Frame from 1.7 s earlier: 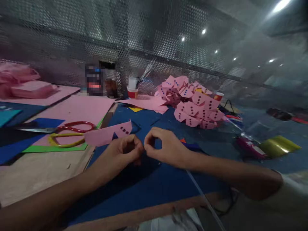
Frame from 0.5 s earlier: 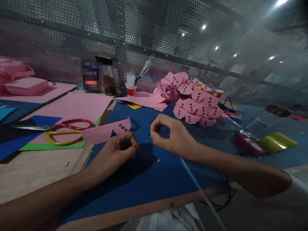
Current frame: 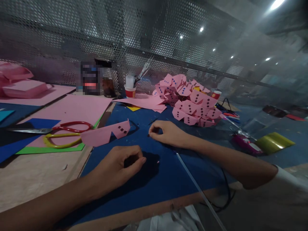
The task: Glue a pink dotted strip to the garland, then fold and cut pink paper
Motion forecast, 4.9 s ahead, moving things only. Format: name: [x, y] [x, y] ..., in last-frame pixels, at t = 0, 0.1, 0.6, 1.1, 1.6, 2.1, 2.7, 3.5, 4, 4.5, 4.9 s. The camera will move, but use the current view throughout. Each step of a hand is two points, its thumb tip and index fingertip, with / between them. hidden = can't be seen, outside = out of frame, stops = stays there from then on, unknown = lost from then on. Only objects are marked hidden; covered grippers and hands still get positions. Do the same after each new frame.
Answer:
right hand: [152, 135]/[151, 136] [151, 135]/[151, 137] [146, 135]/[150, 134] [137, 128]/[134, 128] [137, 128]/[137, 128] [138, 128]/[138, 127] [138, 128]/[138, 127] [138, 126]/[138, 125] [138, 123]/[137, 124] [133, 123]/[129, 123] [133, 123]/[130, 124]

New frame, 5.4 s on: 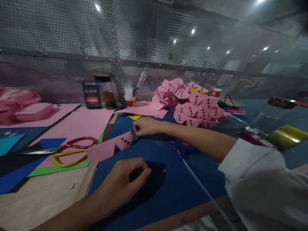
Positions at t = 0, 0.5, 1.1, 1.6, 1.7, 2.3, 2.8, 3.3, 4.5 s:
left hand: [149, 169]/[143, 180] [147, 162]/[141, 174] [147, 159]/[143, 163] [147, 160]/[146, 164] [146, 160]/[145, 164] [143, 160]/[143, 169] [141, 159]/[139, 166] [134, 159]/[132, 173] [144, 177]/[141, 186]
right hand: [138, 133]/[137, 133] [143, 131]/[141, 128] [147, 157]/[144, 153] [146, 159]/[146, 158] [146, 159]/[147, 159] [147, 145]/[149, 146] [151, 138]/[151, 139] [152, 141]/[151, 143] [141, 138]/[141, 138]

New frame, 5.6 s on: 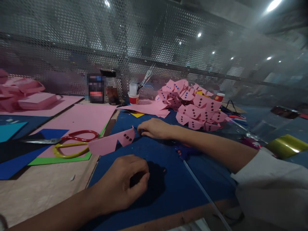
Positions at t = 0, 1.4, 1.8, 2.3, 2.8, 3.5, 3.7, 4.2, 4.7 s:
right hand: [144, 134]/[140, 135] [148, 134]/[144, 135] [148, 135]/[146, 136] [148, 136]/[146, 136] [148, 136]/[147, 137] [150, 136]/[149, 137] [150, 135]/[150, 137] [151, 137]/[149, 138] [151, 139]/[150, 139]

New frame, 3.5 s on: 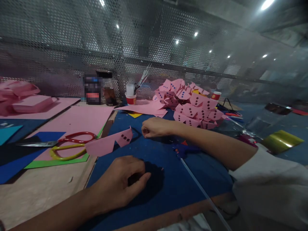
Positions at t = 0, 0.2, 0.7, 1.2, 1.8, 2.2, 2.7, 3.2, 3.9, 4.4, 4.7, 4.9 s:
pink dotted paper strip: [110, 142] [110, 142] [110, 142] [110, 142] [110, 142] [110, 142] [110, 142] [110, 142] [111, 141] [110, 140] [111, 128] [109, 122]
blue hot glue gun: [181, 150] [181, 150] [181, 150] [181, 150] [181, 150] [181, 150] [181, 150] [181, 150] [181, 147] [190, 134] [186, 128] [180, 127]
left hand: [147, 173]/[137, 184] [147, 174]/[139, 184] [145, 174]/[140, 183] [145, 173]/[141, 182] [142, 175]/[141, 181] [141, 176]/[143, 181] [141, 176]/[143, 181] [136, 156]/[131, 165] [103, 128]/[105, 136] [106, 140]/[103, 143] [104, 131]/[102, 134] [102, 128]/[101, 129]
right hand: [147, 135]/[147, 137] [148, 135]/[148, 137] [148, 137]/[147, 138] [149, 139]/[147, 139] [149, 137]/[148, 139] [147, 143]/[147, 144] [149, 140]/[147, 141] [182, 139]/[179, 141] [190, 152]/[180, 141] [190, 143]/[186, 140] [181, 138]/[176, 137] [174, 137]/[171, 135]

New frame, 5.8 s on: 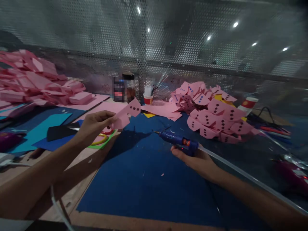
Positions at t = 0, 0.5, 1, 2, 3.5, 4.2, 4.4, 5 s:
pink dotted paper strip: [126, 114] [151, 124] [154, 128] [158, 134] [159, 136] [158, 136] [158, 136] [156, 132]
blue hot glue gun: [180, 142] [180, 153] [171, 154] [169, 154] [167, 157] [167, 157] [167, 157] [173, 149]
left hand: [118, 118]/[117, 118] [145, 128]/[143, 127] [144, 136]/[145, 130] [149, 140]/[148, 137] [150, 142]/[148, 139] [150, 142]/[148, 140] [149, 141]/[149, 139] [147, 139]/[147, 135]
right hand: [173, 151]/[174, 148] [174, 160]/[174, 160] [168, 161]/[176, 163] [172, 162]/[175, 164] [166, 164]/[174, 164] [168, 165]/[176, 165] [168, 166]/[176, 165] [167, 158]/[170, 160]

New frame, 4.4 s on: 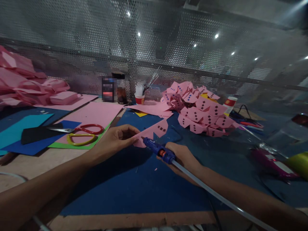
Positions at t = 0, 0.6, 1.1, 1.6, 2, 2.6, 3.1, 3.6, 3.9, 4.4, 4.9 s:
pink dotted paper strip: [151, 132] [148, 129] [135, 117] [136, 118] [136, 118] [140, 123] [148, 131] stops
blue hot glue gun: [160, 151] [165, 141] [164, 144] [160, 153] [159, 154] [162, 148] [163, 148] [162, 150] stops
left hand: [141, 137]/[141, 136] [139, 135]/[139, 132] [127, 123]/[127, 120] [126, 123]/[126, 120] [126, 124]/[127, 120] [130, 126]/[132, 122] [136, 133]/[138, 129] [138, 135]/[139, 132] stops
right hand: [161, 161]/[168, 158] [160, 151]/[163, 155] [159, 154]/[161, 155] [157, 163]/[164, 167] [157, 165]/[164, 166] [159, 159]/[162, 160] [160, 157]/[163, 157] [164, 161]/[158, 153] stops

